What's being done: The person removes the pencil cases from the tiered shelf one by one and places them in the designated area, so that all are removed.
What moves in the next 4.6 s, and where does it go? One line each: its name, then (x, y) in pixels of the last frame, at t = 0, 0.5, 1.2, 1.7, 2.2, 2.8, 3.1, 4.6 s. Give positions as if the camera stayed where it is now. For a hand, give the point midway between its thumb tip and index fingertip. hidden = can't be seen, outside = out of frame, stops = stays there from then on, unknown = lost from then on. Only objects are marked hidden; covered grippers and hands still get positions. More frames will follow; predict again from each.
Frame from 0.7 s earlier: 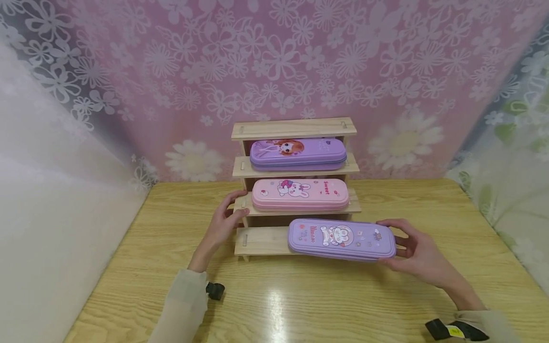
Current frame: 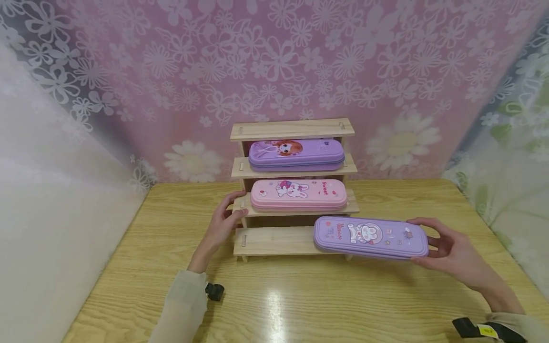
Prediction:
lavender bunny pencil case: (371, 237) (396, 238) (430, 219) (405, 211) (390, 210) (381, 214) stops
right hand: (415, 240) (445, 243) (476, 232) (432, 225) (412, 231) (402, 240) (404, 235) (346, 196)

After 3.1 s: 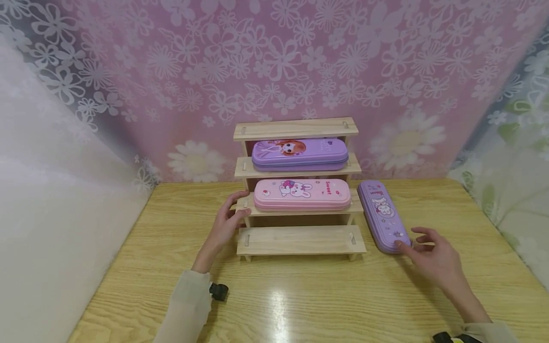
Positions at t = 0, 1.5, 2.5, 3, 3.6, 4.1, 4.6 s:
pink bunny pencil case: (303, 193) (302, 194) (310, 200) (324, 203) (361, 206) (398, 208) (422, 206)
right hand: (408, 236) (350, 196) (343, 209) (360, 214) (401, 220) (439, 226) (458, 226)

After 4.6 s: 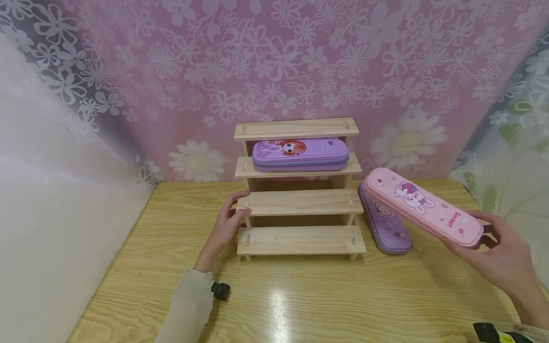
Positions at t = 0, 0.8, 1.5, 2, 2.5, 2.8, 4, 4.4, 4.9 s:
pink bunny pencil case: (422, 207) (434, 205) (427, 211) (421, 213) stops
right hand: (458, 227) (458, 226) (454, 232) (445, 237) (442, 217) (417, 195) (351, 155) (342, 155) (344, 166)

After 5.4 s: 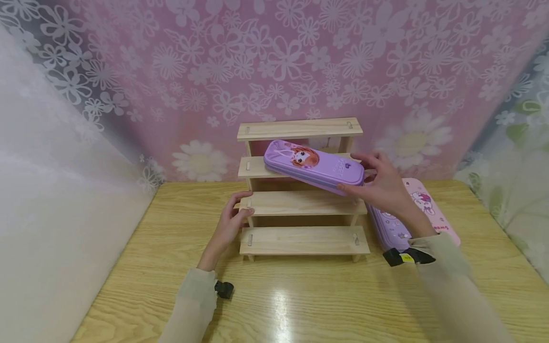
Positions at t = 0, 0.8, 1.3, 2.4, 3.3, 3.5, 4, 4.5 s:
purple cartoon girl pencil case: (314, 167) (334, 178) (359, 182) (436, 184) (466, 199) (470, 201) (473, 208) (465, 210)
right hand: (350, 172) (369, 194) (396, 204) (463, 212) (489, 226) (492, 228) (499, 229) (494, 231)

